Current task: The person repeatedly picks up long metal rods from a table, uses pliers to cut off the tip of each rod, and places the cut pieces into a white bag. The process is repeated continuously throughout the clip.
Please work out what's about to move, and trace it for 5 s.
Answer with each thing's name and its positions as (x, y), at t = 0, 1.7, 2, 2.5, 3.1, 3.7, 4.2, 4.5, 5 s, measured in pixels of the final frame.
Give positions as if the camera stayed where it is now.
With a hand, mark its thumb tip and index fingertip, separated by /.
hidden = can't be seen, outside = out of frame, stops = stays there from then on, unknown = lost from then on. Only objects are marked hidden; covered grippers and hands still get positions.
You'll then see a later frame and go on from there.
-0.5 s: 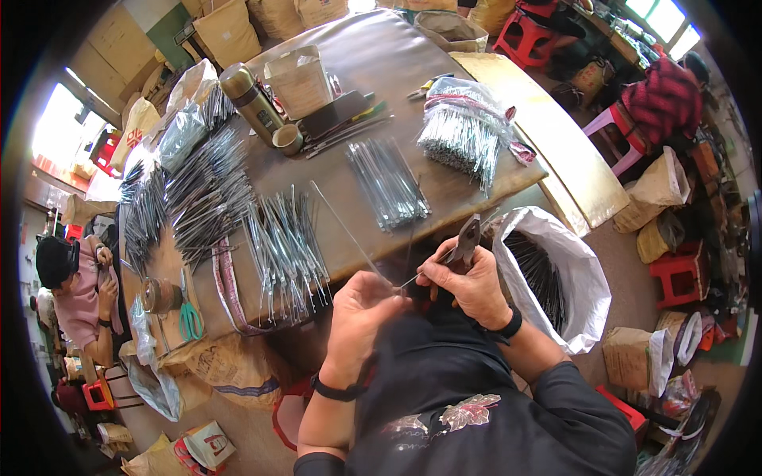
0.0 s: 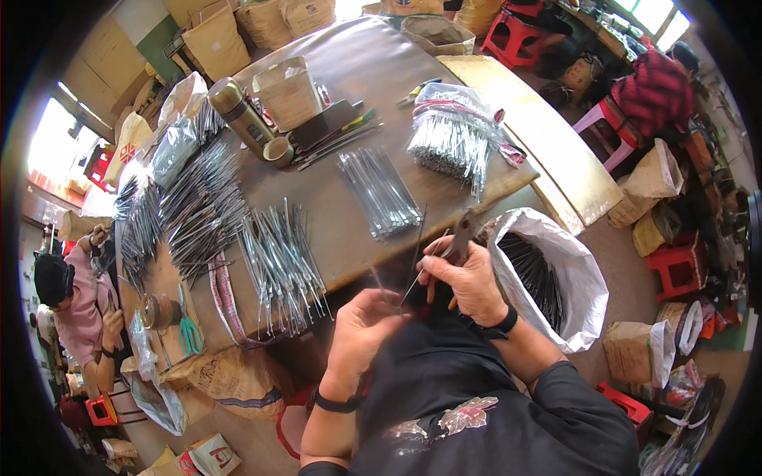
pliers: (460, 242) (425, 291) (423, 289) (422, 283) (499, 203) (509, 160) (501, 158) (491, 156) hidden
thin hinged metal rod: (404, 295) (393, 285) (392, 283) (399, 261) (255, 265) hidden hidden hidden hidden
left hand: (402, 316)/(395, 297) (390, 297)/(391, 284) (389, 295)/(390, 282) (382, 313)/(366, 289) (268, 289)/(260, 286) (229, 338)/(229, 333) (234, 311)/(238, 309) (246, 301)/(251, 299) (270, 271)/(262, 273)
right hand: (429, 259)/(428, 252) (444, 307)/(418, 278) (439, 302)/(421, 281) (434, 297)/(421, 280) (495, 221)/(500, 208) (498, 175)/(514, 159) (419, 121)/(415, 87) (317, 166)/(302, 131) (325, 228)/(293, 218)

